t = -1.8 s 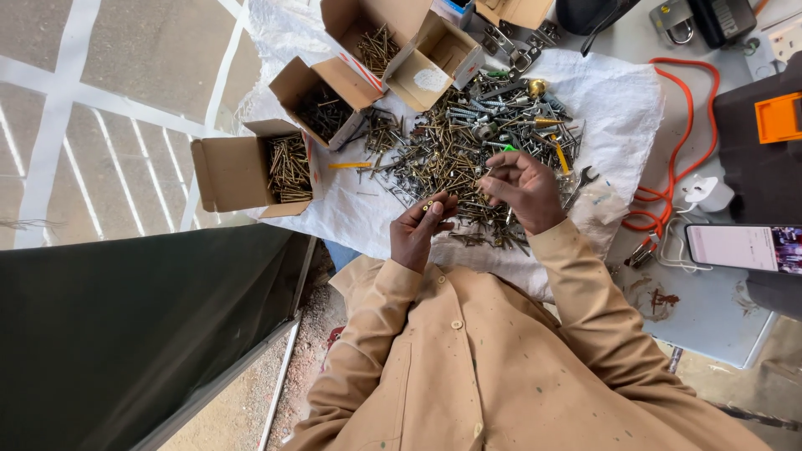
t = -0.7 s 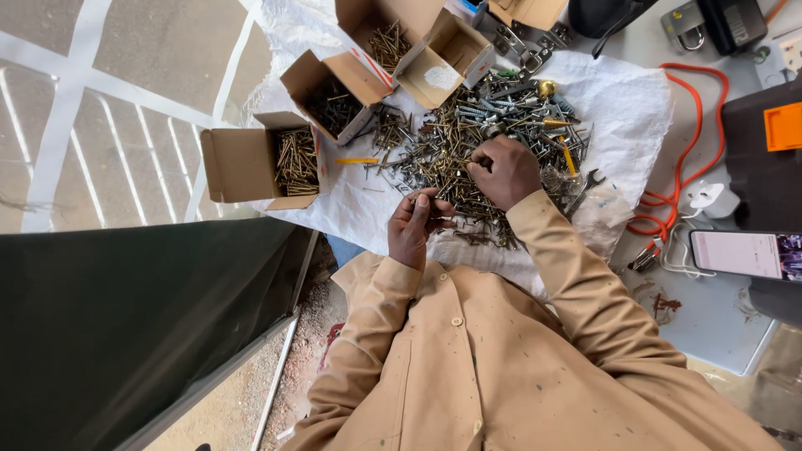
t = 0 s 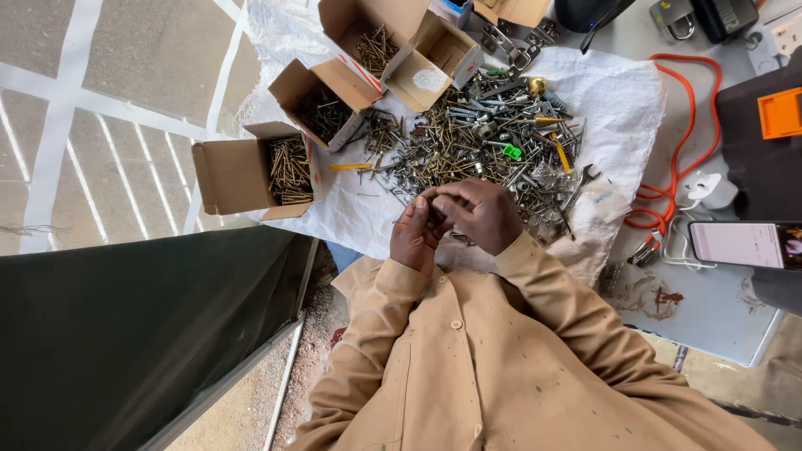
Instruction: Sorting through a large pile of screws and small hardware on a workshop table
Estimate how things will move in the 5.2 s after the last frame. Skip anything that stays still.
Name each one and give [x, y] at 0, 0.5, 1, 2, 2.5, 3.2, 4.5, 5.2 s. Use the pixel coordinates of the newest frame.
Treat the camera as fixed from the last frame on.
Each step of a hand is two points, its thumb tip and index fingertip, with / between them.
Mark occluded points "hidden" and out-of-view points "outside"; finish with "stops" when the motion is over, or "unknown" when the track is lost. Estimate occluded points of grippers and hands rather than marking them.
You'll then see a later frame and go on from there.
bunch of brass screws: [432, 213] [424, 212] [425, 213] [427, 205] [413, 211] [413, 215] [426, 208] [415, 213]
left hand: [423, 201]/[435, 190] [413, 200]/[425, 191] [414, 200]/[425, 192] [424, 201]/[435, 189] [392, 197]/[410, 197] [393, 200]/[408, 200] [411, 196]/[427, 193] [398, 200]/[415, 195]
right hand: [439, 197]/[439, 191] [457, 180]/[457, 166] [459, 177]/[459, 173] [425, 211]/[429, 207] [463, 184]/[462, 176] [458, 192]/[460, 186] [421, 220]/[423, 209] [451, 126]/[449, 122]

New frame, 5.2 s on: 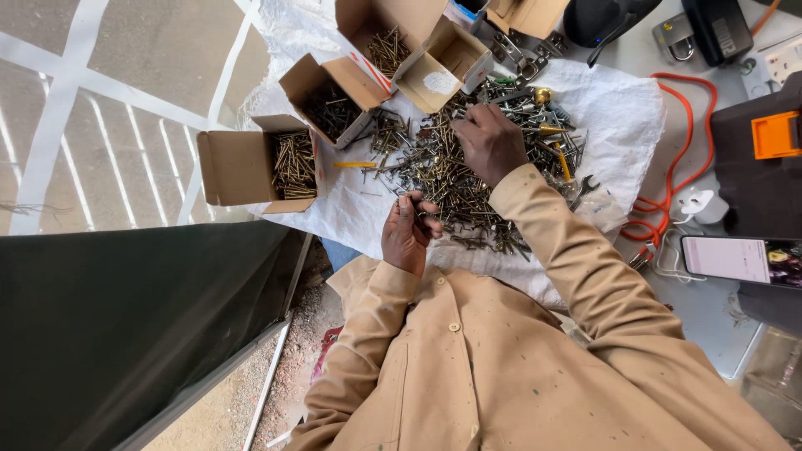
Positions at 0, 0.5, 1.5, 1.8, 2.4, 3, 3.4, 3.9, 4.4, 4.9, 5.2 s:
bunch of brass screws: [419, 213] [422, 214] [433, 203] [425, 205] [438, 201] [415, 201] [423, 202] [421, 168] [375, 36] hidden hidden
left hand: [403, 199]/[419, 195] [409, 199]/[425, 195] [460, 201]/[455, 181] [445, 198]/[448, 187] [436, 197]/[447, 200] [420, 195]/[433, 198] [426, 199]/[442, 202] [396, 144]/[424, 149] outside/[366, 17] [395, 66]/[395, 64] [463, 173]/[452, 158]
right hand: [458, 129]/[456, 125] [483, 164]/[483, 160] [468, 182]/[461, 181] [463, 188]/[458, 188] [462, 186]/[460, 182] [439, 206]/[439, 202] [436, 200]/[431, 198] [476, 203]/[469, 191] [494, 223]/[493, 219] [511, 200]/[508, 194] [488, 186]/[485, 180]

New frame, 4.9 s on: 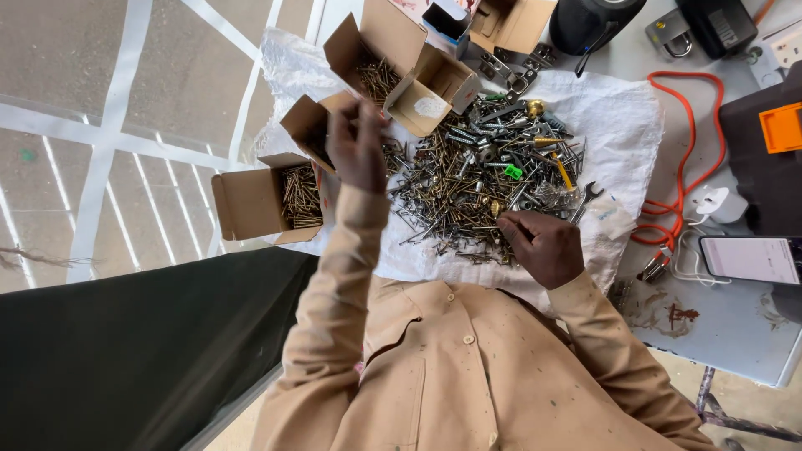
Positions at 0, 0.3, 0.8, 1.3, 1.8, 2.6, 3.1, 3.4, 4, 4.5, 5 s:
small bunch of brass screws: hidden hidden [425, 191] [402, 215] [427, 230] [445, 235] [438, 226] [431, 225] [435, 226] [448, 225] [443, 228]
left hand: [374, 107]/[376, 104] [459, 193]/[448, 179] [420, 184]/[413, 181] [404, 206]/[403, 203] [418, 218]/[417, 210] [456, 237]/[452, 227] [449, 230]/[449, 224] [442, 231]/[440, 226] [448, 230]/[444, 224] stops
right hand: [501, 220]/[499, 213] [479, 207]/[477, 200] [460, 192]/[450, 177] [457, 184]/[461, 180] [487, 188]/[481, 185] [460, 235]/[456, 232] [485, 190]/[483, 182] [472, 206]/[482, 194] [473, 209]/[475, 201] [454, 227]/[456, 220] [448, 236]/[447, 228]

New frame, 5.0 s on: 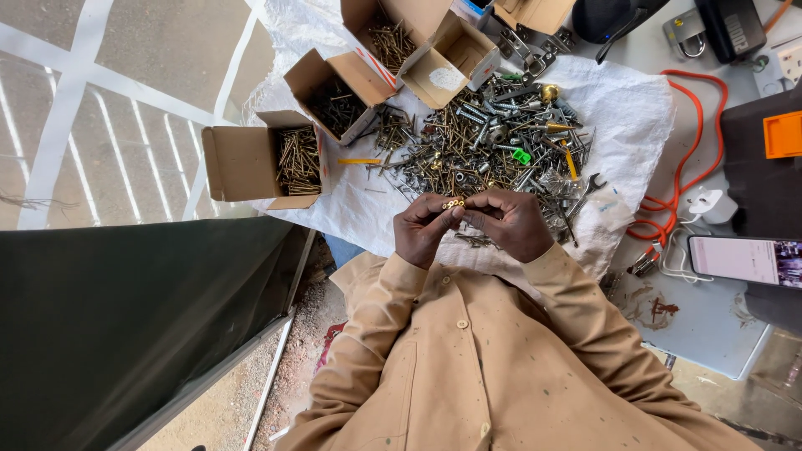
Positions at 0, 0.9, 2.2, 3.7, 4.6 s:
small bunch of brass screws: [454, 203] [444, 204] hidden [436, 214] [427, 205]
left hand: [461, 208]/[457, 200] [448, 206]/[443, 200] [366, 360]/[391, 358] [446, 213]/[440, 203] [432, 206]/[424, 202]
right hand: [460, 210]/[459, 202] [454, 209]/[450, 200] [426, 75]/[435, 68] [443, 218]/[441, 211] [446, 200]/[444, 194]

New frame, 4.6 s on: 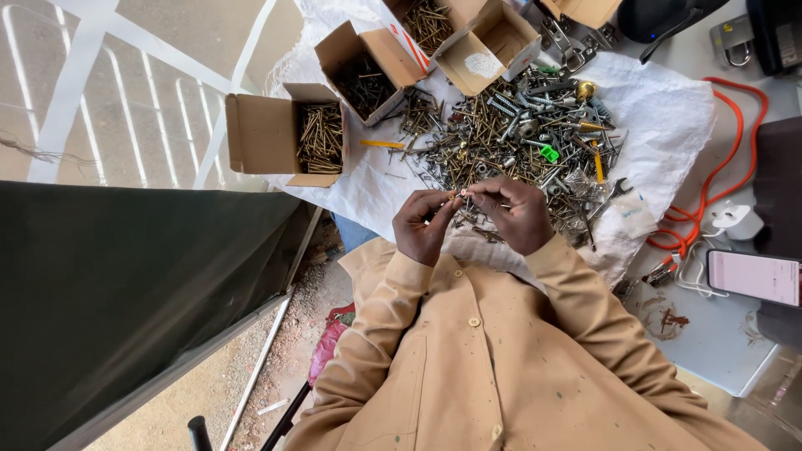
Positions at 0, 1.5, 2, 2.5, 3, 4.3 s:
left hand: [459, 199]/[451, 193] [462, 199]/[456, 197] [472, 202]/[467, 198] [464, 200]/[462, 194] [468, 205]/[462, 200] [450, 196]/[454, 191]
right hand: [474, 193]/[472, 187] [497, 179]/[498, 171] [483, 203]/[481, 196] [484, 198]/[483, 190] [472, 209]/[462, 188] [491, 177]/[501, 169]

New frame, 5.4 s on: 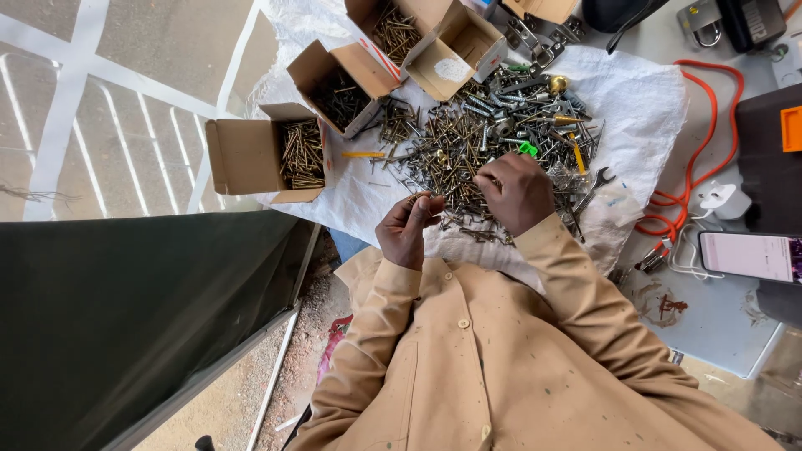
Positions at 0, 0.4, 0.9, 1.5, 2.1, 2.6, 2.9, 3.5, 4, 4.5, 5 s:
small bunch of brass screws: [420, 197] [425, 201] [444, 201] [450, 213] [451, 212] [448, 216] [450, 217] [457, 207] [452, 210] [461, 204] [456, 198]
left hand: [424, 199]/[428, 193] [431, 199]/[433, 196] [448, 199]/[448, 195] [443, 201]/[447, 203] [445, 201]/[453, 206] [450, 209]/[453, 218] [456, 210]/[454, 222] [459, 204]/[461, 213] [456, 201]/[455, 216] [461, 208]/[464, 209] [458, 199]/[470, 194]
right hand: [479, 178]/[482, 175] [473, 177]/[477, 175] [482, 188]/[484, 187] [462, 213]/[458, 210] [462, 212]/[458, 203] [458, 225]/[448, 223] [458, 231]/[455, 230] [464, 206]/[461, 194] [462, 210]/[468, 203] [468, 207]/[465, 203] [460, 207]/[446, 212]

